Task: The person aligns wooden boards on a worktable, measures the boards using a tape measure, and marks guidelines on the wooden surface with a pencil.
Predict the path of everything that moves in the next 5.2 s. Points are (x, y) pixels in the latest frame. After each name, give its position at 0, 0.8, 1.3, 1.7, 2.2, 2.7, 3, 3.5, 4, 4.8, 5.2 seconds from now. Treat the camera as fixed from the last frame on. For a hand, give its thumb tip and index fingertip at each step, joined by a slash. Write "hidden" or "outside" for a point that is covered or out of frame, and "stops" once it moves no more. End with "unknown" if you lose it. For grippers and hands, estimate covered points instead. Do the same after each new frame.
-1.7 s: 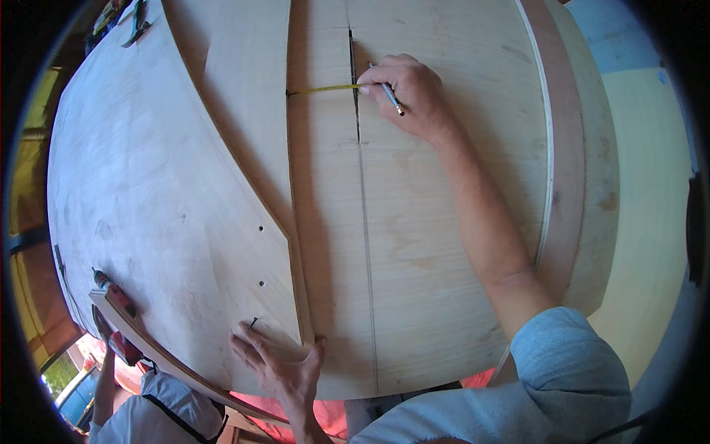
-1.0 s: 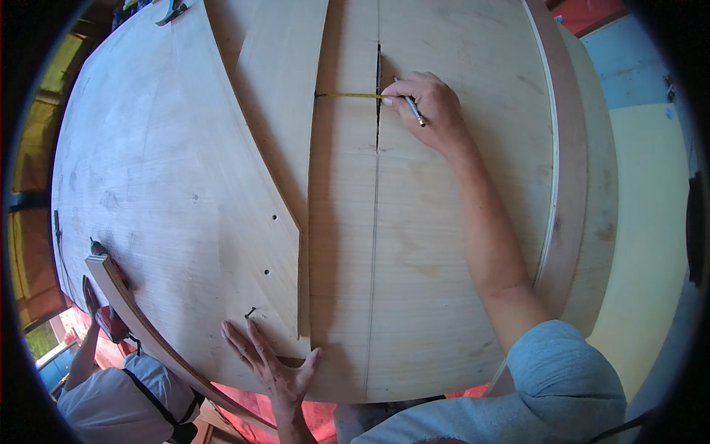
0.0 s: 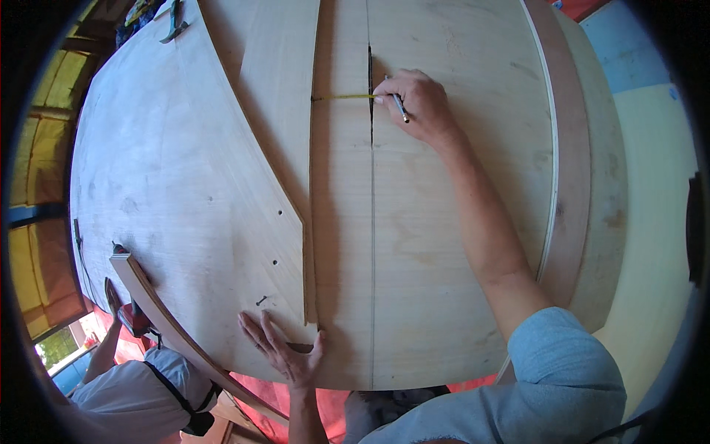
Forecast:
left hand: (324, 331)/(263, 313) (325, 332)/(262, 313) (327, 344)/(257, 325) (335, 343)/(257, 329) (329, 342)/(259, 334) (324, 341)/(259, 336) (323, 342)/(261, 335) (322, 341)/(261, 336) (324, 341)/(273, 341) stops

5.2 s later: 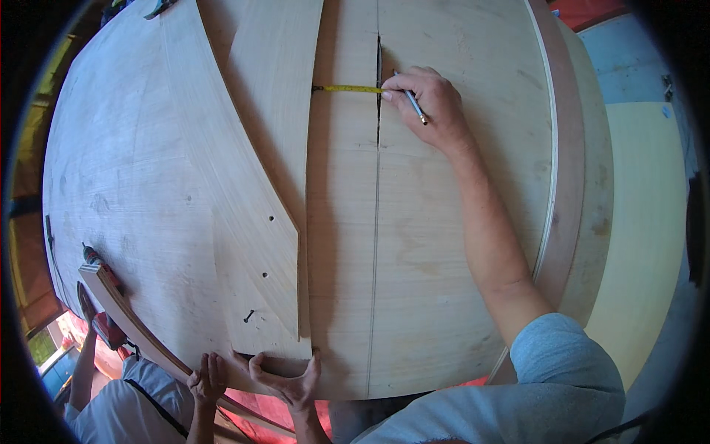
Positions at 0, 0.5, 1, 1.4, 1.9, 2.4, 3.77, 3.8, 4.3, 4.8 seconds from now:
yellow tape measure: (352, 88) (351, 88) (351, 88) (353, 88) (351, 89) (350, 89) (352, 87) (352, 88) (346, 90) (354, 41)
silver-blue pencil: (413, 100) (413, 100) (412, 100) (414, 101) (412, 101) (409, 100) (411, 99) (410, 99) (406, 102) (407, 48)
right hand: (389, 93)/(390, 90) (389, 92)/(389, 90) (390, 92)/(390, 90) (391, 93)/(391, 90) (390, 92)/(390, 88) (389, 93)/(388, 90) (390, 92)/(390, 89) (389, 92)/(389, 90) (388, 94)/(387, 92) (388, 44)/(387, 44)

